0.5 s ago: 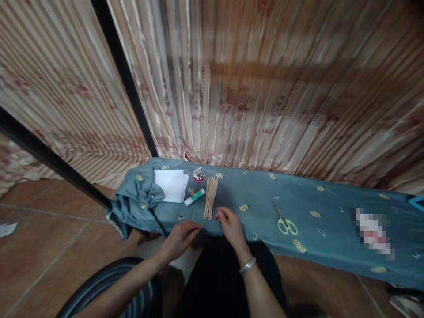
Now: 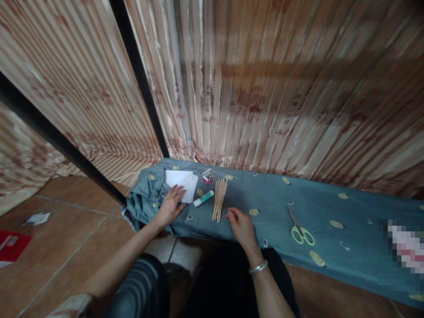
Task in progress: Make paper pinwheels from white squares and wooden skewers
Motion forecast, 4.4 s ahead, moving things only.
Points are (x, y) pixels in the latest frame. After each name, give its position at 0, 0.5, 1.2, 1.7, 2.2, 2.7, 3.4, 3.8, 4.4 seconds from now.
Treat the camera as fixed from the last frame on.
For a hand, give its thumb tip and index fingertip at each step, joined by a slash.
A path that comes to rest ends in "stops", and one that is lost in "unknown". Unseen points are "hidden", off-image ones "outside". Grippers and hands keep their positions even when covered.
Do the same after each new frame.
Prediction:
white paper square: (180, 183) (180, 183) (180, 182) (180, 183) (179, 179) (205, 172) (251, 205) (254, 205) (255, 211)
left hand: (184, 203)/(187, 192) (186, 197)/(186, 188) (182, 191)/(184, 192) (181, 190)/(181, 191) (177, 186)/(176, 186) (197, 188)/(196, 186) (250, 224)/(254, 225) (245, 220)/(252, 221) (255, 224)/(252, 226)
right hand: (229, 212)/(225, 211) (229, 212)/(225, 211) (228, 212)/(224, 210) (227, 212)/(223, 212) (228, 213)/(223, 212) (238, 209)/(235, 204) (260, 228)/(257, 214) (264, 226)/(259, 222) (268, 228)/(262, 220)

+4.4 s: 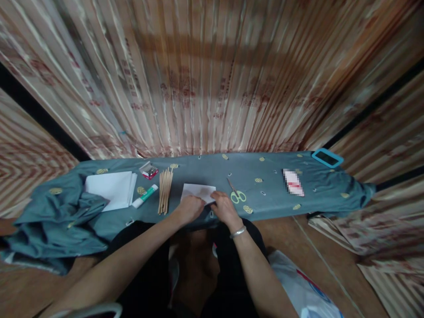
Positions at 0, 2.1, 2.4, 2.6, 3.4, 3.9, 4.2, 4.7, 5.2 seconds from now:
left hand: (201, 206)/(200, 208) (201, 216)/(205, 216) unknown
right hand: (213, 204)/(209, 199) (226, 202)/(213, 189) (219, 216)/(209, 200) (217, 211)/(213, 208) (211, 194)/(209, 196) (209, 192)/(206, 191) stops

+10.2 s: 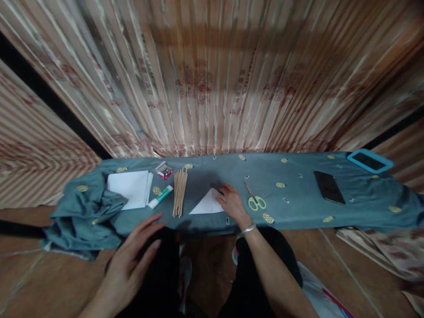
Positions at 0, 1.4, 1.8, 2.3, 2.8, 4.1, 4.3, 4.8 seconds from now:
white paper square: (209, 203) (217, 206) (217, 206) (218, 206) (217, 205) (213, 197) (218, 207) (220, 211)
left hand: (154, 242)/(164, 225) (215, 194)/(216, 197) (214, 195)/(216, 200) (215, 195)/(216, 201) (213, 195)/(214, 198) (209, 189)/(208, 190) (215, 197)/(215, 201) (220, 204)/(217, 207)
right hand: (218, 197)/(218, 190) (220, 195)/(221, 197) (220, 195)/(222, 198) (220, 194)/(221, 198) (220, 202)/(224, 207) (236, 186)/(235, 183) (223, 197)/(223, 193) (221, 198)/(222, 200)

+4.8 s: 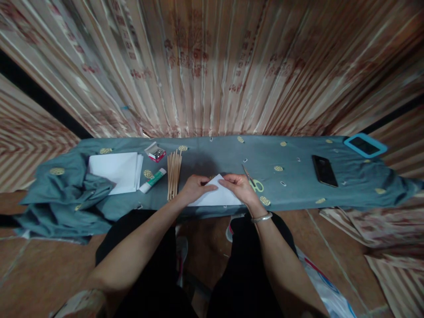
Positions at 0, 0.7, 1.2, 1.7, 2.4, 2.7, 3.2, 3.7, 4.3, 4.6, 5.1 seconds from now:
white paper square: (217, 194) (230, 184) (230, 182) (216, 186) (209, 184) (210, 183) (214, 185) (213, 183) stops
left hand: (218, 188)/(214, 191) (211, 188)/(209, 193) (207, 180)/(206, 186) (203, 184)/(212, 185) (205, 188)/(210, 189) (204, 189)/(209, 187) (203, 190)/(209, 186) (208, 193)/(209, 187) (199, 194)/(202, 188) (190, 195)/(197, 189) (182, 197)/(195, 188)
right hand: (218, 182)/(219, 184) (235, 174)/(235, 176) (236, 173)/(237, 174) (210, 174)/(213, 179) (211, 181)/(213, 167) (207, 191)/(212, 174) (235, 188)/(239, 174) (222, 188)/(229, 174) (238, 189)/(245, 175) (240, 188)/(244, 176) (242, 188)/(241, 177)

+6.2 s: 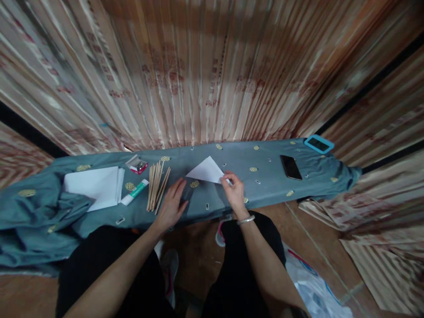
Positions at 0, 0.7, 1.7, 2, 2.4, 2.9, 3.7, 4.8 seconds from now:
white paper square: (207, 171) (188, 185) (194, 199) (194, 197) (195, 194) stops
left hand: (186, 199)/(186, 181) (184, 200)/(192, 195) (184, 214)/(188, 214) (184, 207)/(185, 210) (184, 201)/(185, 190) (200, 220)/(202, 200) stops
right hand: (222, 179)/(221, 179) (198, 201)/(194, 201) (211, 209)/(206, 209) (211, 202)/(208, 205) (210, 196)/(211, 201) (210, 195)/(211, 199) stops

